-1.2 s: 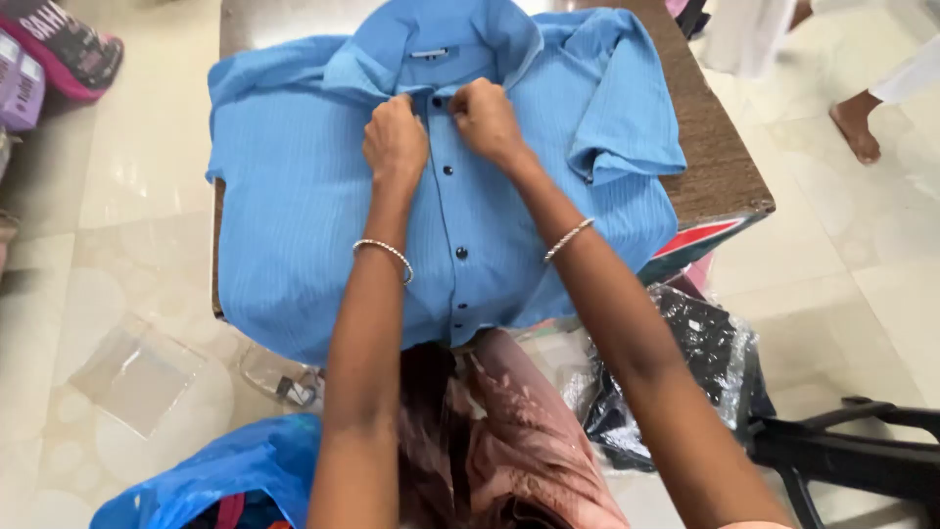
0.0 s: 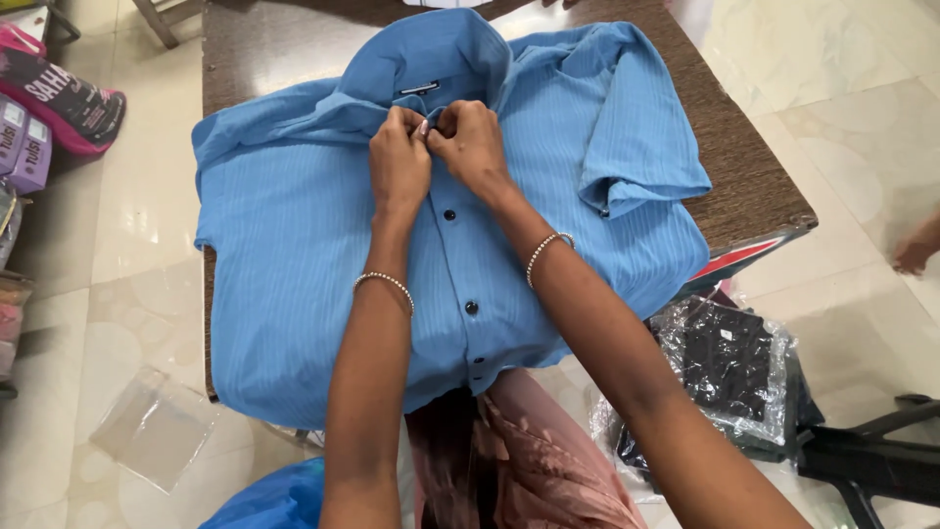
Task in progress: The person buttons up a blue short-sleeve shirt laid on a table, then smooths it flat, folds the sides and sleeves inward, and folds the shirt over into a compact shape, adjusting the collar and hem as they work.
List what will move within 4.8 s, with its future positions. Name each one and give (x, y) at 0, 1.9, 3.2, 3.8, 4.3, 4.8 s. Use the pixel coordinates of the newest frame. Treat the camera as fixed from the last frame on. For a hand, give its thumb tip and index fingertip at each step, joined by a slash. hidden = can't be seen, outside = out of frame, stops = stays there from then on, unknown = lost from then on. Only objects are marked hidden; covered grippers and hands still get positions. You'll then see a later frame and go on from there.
blue short-sleeve shirt: (445, 228) (454, 246) (490, 279) (488, 283) (488, 285) (494, 299)
left hand: (422, 121)/(417, 124) (444, 150)/(431, 147) (477, 150)/(471, 158) (474, 162)/(467, 166) (472, 167)/(474, 156) (454, 216)/(448, 206)

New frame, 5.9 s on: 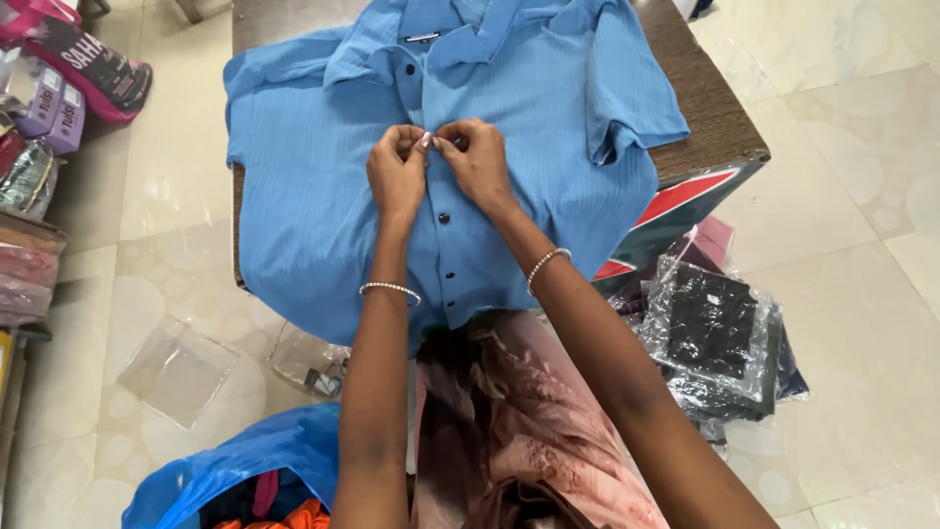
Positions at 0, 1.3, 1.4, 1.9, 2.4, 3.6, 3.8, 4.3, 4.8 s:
left hand: (426, 133)/(422, 137) (417, 127)/(396, 113) (417, 127)/(398, 114) (418, 125)/(394, 122) (421, 126)/(402, 112) (421, 128)/(396, 115) (418, 128)/(406, 112) (395, 146)/(384, 127) (437, 219)/(424, 213)
right hand: (438, 138)/(441, 132) (433, 132)/(431, 127) (430, 134)/(431, 129) (431, 130)/(431, 131) (436, 128)/(433, 125) (433, 130)/(434, 133) (434, 124)/(431, 129) (468, 113)/(461, 116) (448, 222)/(446, 210)

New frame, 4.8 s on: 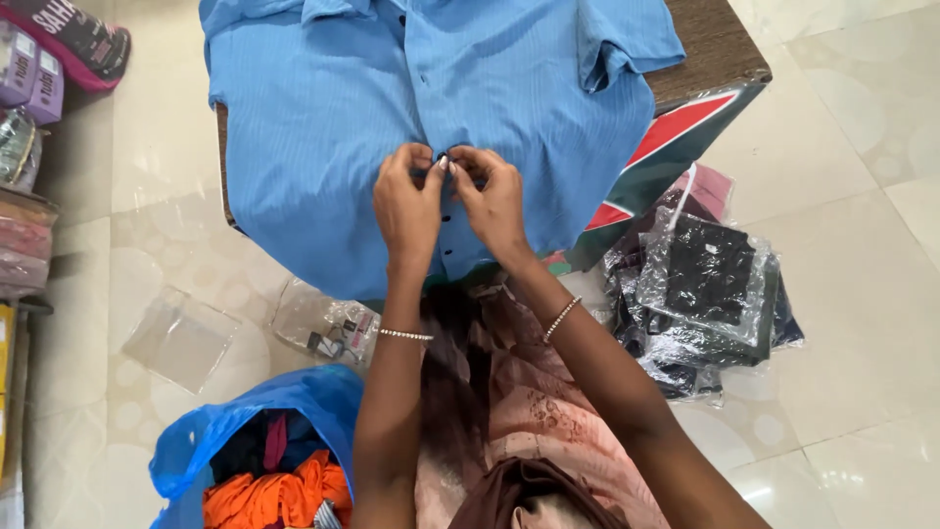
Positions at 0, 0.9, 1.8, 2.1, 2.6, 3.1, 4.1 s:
blue short-sleeve shirt: (432, 112) (425, 122) (430, 127) (425, 125) (426, 99) (427, 85) (434, 121)
left hand: (439, 161)/(426, 156) (433, 162)/(428, 166) (463, 216)/(453, 206) (460, 227)/(446, 218) (450, 224)/(443, 216) (459, 226)/(449, 226) (458, 263)/(456, 269)
right hand: (451, 166)/(448, 153) (446, 165)/(448, 161) (472, 170)/(472, 174) (477, 172)/(473, 165) (470, 235)/(465, 219) (475, 232)/(475, 225) (475, 263)/(476, 252)

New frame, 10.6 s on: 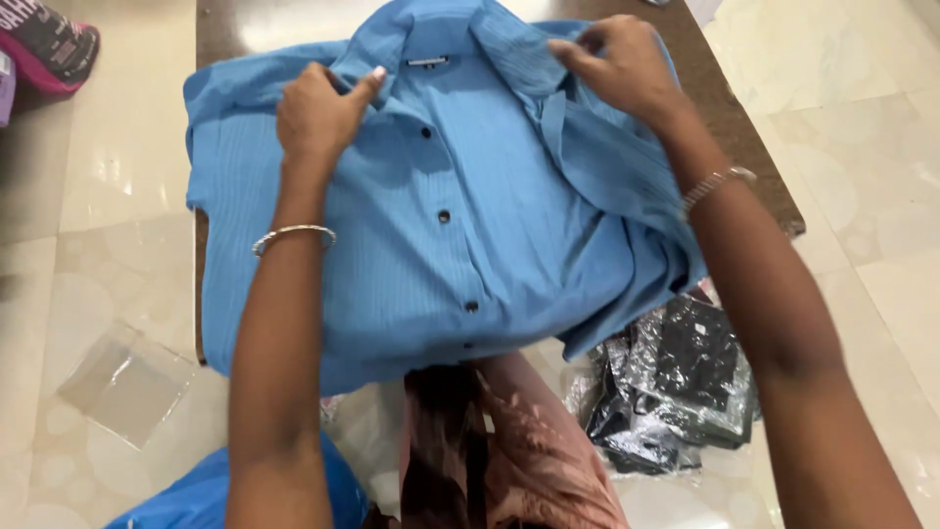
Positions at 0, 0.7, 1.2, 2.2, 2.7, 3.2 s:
blue short-sleeve shirt: (448, 198) (456, 191) (473, 253) hidden hidden outside
left hand: (383, 76)/(332, 87) (350, 71)/(344, 57) (278, 147)/(248, 111) unknown
right hand: (548, 52)/(576, 55) (546, 50)/(552, 35) (636, 100)/(636, 73) unknown

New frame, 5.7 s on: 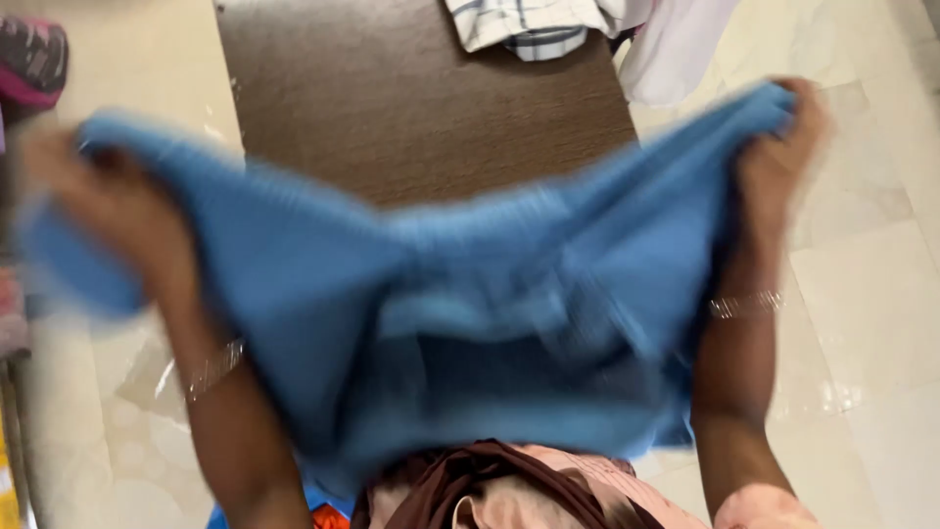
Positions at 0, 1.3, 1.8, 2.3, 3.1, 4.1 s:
blue short-sleeve shirt: (463, 323) (440, 288) (446, 284) (447, 287) (454, 282) (433, 269)
left hand: (113, 151)/(51, 145) (417, 236)/(368, 202) (425, 229)/(382, 205) (369, 217)/(372, 207) (377, 249)/(351, 228) (376, 106)/(369, 119)
right hand: (762, 144)/(775, 82) (443, 239)/(474, 195) (445, 216)/(478, 190) (519, 191)/(512, 180) (523, 230)/(540, 197) (446, 81)/(450, 65)

